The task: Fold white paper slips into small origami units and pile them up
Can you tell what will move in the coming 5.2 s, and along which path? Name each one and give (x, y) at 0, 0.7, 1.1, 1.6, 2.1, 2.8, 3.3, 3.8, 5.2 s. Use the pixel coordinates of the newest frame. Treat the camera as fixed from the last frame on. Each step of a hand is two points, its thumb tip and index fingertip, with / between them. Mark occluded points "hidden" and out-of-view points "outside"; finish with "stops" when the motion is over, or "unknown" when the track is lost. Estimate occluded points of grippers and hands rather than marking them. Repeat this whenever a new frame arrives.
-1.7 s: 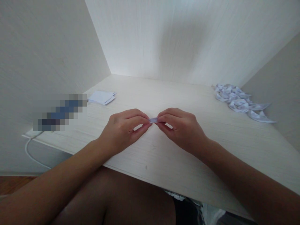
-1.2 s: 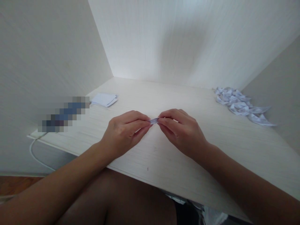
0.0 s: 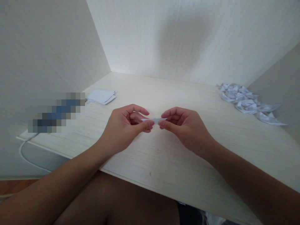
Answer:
left hand: (156, 122)/(150, 115) (157, 127)/(159, 120) (159, 127)/(161, 116) (157, 125)/(158, 120) (153, 126)/(159, 109) (154, 126)/(160, 113) (151, 125)/(160, 107) (152, 125)/(164, 112) (154, 133)/(159, 116)
right hand: (155, 124)/(161, 118) (161, 122)/(162, 123) (161, 120)/(162, 124) (159, 123)/(159, 127) (156, 123)/(157, 116) (160, 125)/(157, 120) (160, 127)/(157, 116) (163, 128)/(160, 123) (157, 133)/(158, 123)

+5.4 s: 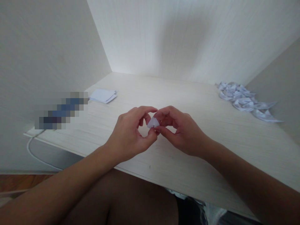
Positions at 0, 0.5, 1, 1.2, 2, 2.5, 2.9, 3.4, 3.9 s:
small folded white origami unit: (153, 122) (156, 121) (156, 122) (156, 122) (155, 122) (157, 122) (157, 123) (155, 126) (154, 115)
left hand: (152, 128)/(158, 112) (156, 128)/(157, 113) (157, 129)/(157, 115) (158, 128)/(157, 114) (156, 129)/(156, 113) (153, 129)/(158, 115) (152, 129)/(158, 114) (154, 130)/(156, 121) (153, 123)/(155, 120)
right hand: (156, 129)/(156, 120) (157, 128)/(159, 117) (156, 127)/(160, 119) (157, 127)/(161, 118) (154, 131)/(160, 120) (157, 130)/(160, 120) (159, 129)/(159, 120) (158, 128)/(159, 122) (161, 120)/(157, 119)

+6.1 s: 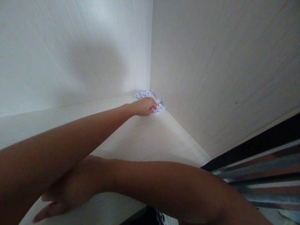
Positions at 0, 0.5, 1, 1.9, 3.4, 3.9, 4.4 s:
white rectangular paper slip: outside outside outside outside outside (64, 140) (67, 141)

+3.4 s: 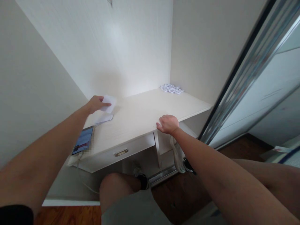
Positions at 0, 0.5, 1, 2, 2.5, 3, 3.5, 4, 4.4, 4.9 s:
white rectangular paper slip: (109, 104) (144, 104) (144, 105) (144, 105) (141, 104) (143, 102) stops
left hand: (113, 104)/(111, 103) (142, 101)/(144, 102) (142, 102)/(144, 102) (141, 100)/(142, 102) (138, 99)/(139, 102) (141, 100)/(142, 102) stops
right hand: (157, 123)/(161, 123) (155, 109)/(156, 110) (146, 103)/(149, 106) (147, 106)/(148, 106) (145, 107)/(142, 105) (142, 102)/(143, 102) (143, 103)/(144, 104) (143, 105)/(144, 104) (143, 103)/(144, 103) (143, 101)/(145, 101)

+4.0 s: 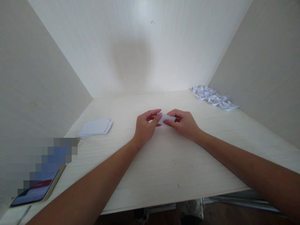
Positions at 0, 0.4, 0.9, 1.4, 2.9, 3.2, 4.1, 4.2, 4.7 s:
right hand: (164, 121)/(165, 119) (164, 119)/(165, 118) (166, 116)/(169, 114) (168, 114)/(169, 111) (169, 116)/(170, 112) (169, 116)/(169, 113) (172, 118)/(170, 116) stops

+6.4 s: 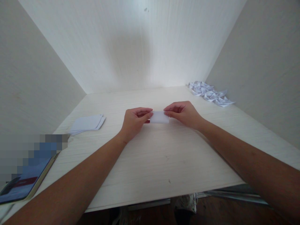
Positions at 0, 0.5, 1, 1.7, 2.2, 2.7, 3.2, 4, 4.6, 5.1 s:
white rectangular paper slip: (159, 117) (159, 117) (160, 119) (162, 122) (163, 122) (164, 119) (165, 118) (164, 117) (164, 115) (163, 114)
left hand: (156, 112)/(153, 110) (157, 112)/(153, 110) (158, 114)/(154, 111) (159, 117)/(157, 112) stops
right hand: (163, 113)/(164, 112) (163, 114)/(164, 112) (161, 115)/(163, 117) (160, 117)/(161, 122) (160, 116)/(161, 122) (162, 113)/(163, 119) (163, 112)/(164, 117) (163, 111)/(165, 116) stops

